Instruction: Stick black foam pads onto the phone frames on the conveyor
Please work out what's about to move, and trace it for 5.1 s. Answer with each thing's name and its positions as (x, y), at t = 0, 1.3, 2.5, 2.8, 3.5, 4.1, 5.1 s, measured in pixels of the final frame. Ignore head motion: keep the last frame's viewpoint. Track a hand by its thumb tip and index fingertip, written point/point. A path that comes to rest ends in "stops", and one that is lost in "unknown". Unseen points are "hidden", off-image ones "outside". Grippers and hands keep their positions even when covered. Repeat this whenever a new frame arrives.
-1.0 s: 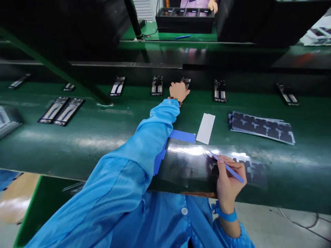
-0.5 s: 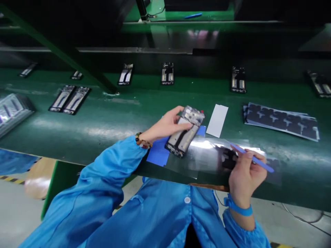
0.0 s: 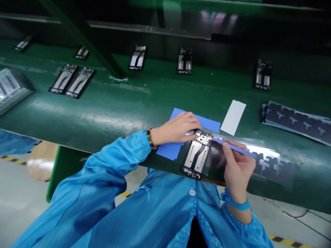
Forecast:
blue tweezers: (233, 147) (231, 150) (261, 167) (230, 161) (227, 160) (256, 164) (261, 160)
black foam pad: hidden hidden (226, 149) (203, 147) (202, 147) (203, 147) (200, 146)
left hand: (197, 136)/(201, 132) (196, 143)/(200, 141) (199, 143)/(206, 135) (197, 143)/(203, 136) (196, 142)/(202, 135) (197, 145)/(209, 141) (198, 188)/(201, 163)
right hand: (224, 144)/(227, 143) (221, 144)/(232, 150) (249, 157)/(260, 168) (221, 153)/(231, 163) (218, 152)/(227, 162) (244, 153)/(252, 159) (261, 158)/(250, 147)

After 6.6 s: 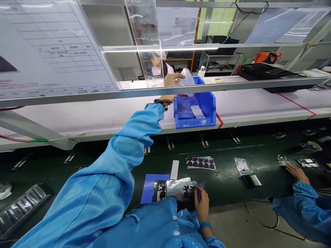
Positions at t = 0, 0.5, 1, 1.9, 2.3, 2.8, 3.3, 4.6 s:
blue tweezers: (201, 192) (206, 194) (204, 196) (174, 194) (172, 192) (175, 189) (176, 191) (172, 193)
black and silver phone frame: (161, 192) (161, 192) (161, 192) (164, 197) (163, 194) (159, 205) (112, 193) (115, 190)
grey adhesive strip sheet: hidden hidden (203, 95) (134, 193) (135, 190) stops
right hand: (195, 191)/(196, 188) (201, 193)/(203, 191) (200, 195)/(200, 193) (170, 199)/(170, 194) (170, 195)/(168, 190) (172, 192)/(172, 186) (172, 195)/(173, 188) (170, 195)/(168, 192)

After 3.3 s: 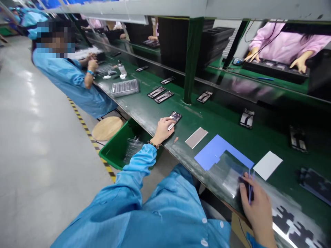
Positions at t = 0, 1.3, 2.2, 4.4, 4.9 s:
blue tweezers: (250, 189) (246, 184) (250, 185) hidden outside
black and silver phone frame: (174, 121) (177, 118) (230, 178) stops
grey adhesive strip sheet: (197, 138) (197, 138) (196, 131) (183, 156) (256, 180)
left hand: (174, 128)/(176, 124) (183, 124)/(176, 117) (200, 134)/(197, 125) (179, 157)/(184, 160) (257, 177)/(259, 188)

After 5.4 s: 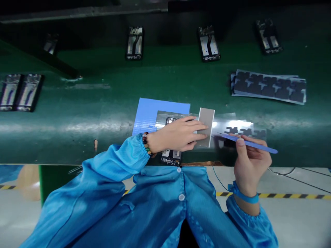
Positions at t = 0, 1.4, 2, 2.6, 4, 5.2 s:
blue tweezers: (248, 143) (263, 138) (250, 137) (231, 130) (204, 170) (242, 139)
black and silver phone frame: (172, 141) (172, 141) (172, 141) (172, 141) (172, 143) (161, 148)
grey adhesive strip sheet: (205, 127) (217, 139) (194, 145) (195, 144) (194, 141) (194, 141)
black foam pad: hidden hidden hidden hidden (173, 136) (160, 140)
left hand: (195, 142)/(206, 137) (221, 142)/(224, 141) (203, 142)/(204, 132) (201, 150)/(203, 131) (164, 169)/(169, 158) (147, 159)/(152, 162)
right hand: (238, 139)/(242, 138) (260, 130)/(262, 138) (238, 130)/(247, 135) (221, 123)/(232, 130) (192, 164)/(205, 172) (231, 130)/(236, 133)

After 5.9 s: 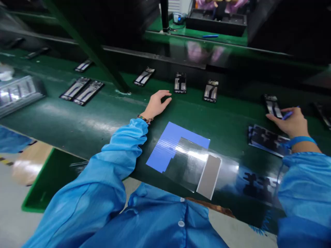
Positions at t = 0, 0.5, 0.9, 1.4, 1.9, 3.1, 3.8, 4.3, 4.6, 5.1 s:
blue tweezers: (287, 115) (268, 136) (239, 149) (212, 148) (218, 155) (221, 169) (254, 177) (253, 173) (253, 173) (246, 203)
black and silver phone frame: (273, 107) (237, 129) (183, 174) (187, 177) (190, 174) stops
left hand: (170, 99)/(171, 96) (205, 119)/(203, 110) (194, 163)/(198, 150) (187, 175)/(195, 157) (179, 145)/(184, 146) (193, 163)/(197, 160) (202, 169)/(201, 168) (212, 176)/(216, 165) (213, 177)/(216, 165) (196, 174)/(199, 170)
right hand: (266, 109)/(282, 114) (233, 139)/(255, 132) (240, 145)/(237, 139) (201, 150)/(208, 141) (205, 150)/(206, 146) (208, 161)/(217, 167) (242, 168)/(251, 174) (240, 163)/(250, 172) (239, 163)/(249, 171) (230, 191)/(241, 204)

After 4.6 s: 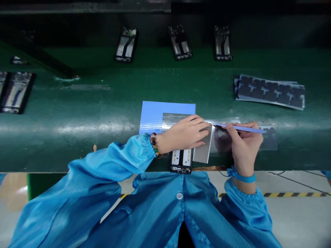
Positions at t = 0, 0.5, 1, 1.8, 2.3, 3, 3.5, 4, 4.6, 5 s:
blue tweezers: (241, 128) (237, 159) (203, 176) (261, 153) (274, 148) (231, 147) (225, 151) (211, 150) (211, 152) (211, 154)
black foam pad: (240, 140) (240, 140) (240, 140) (240, 140) (238, 142) (202, 138) (200, 140) (187, 140) stops
left hand: (204, 144)/(205, 132) (185, 148)/(188, 143) (173, 174)/(173, 174) (194, 176)/(192, 166) (232, 172)/(231, 150) (181, 136)/(185, 128) (182, 136)/(190, 127) stops
right hand: (226, 123)/(237, 128) (220, 153)/(233, 160) (190, 171)/(199, 175) (251, 145)/(262, 149) (258, 143)/(272, 147) (218, 141)/(231, 149) (215, 143)/(228, 152) (201, 141)/(210, 151) (201, 143)/(210, 154) (201, 144)/(209, 154)

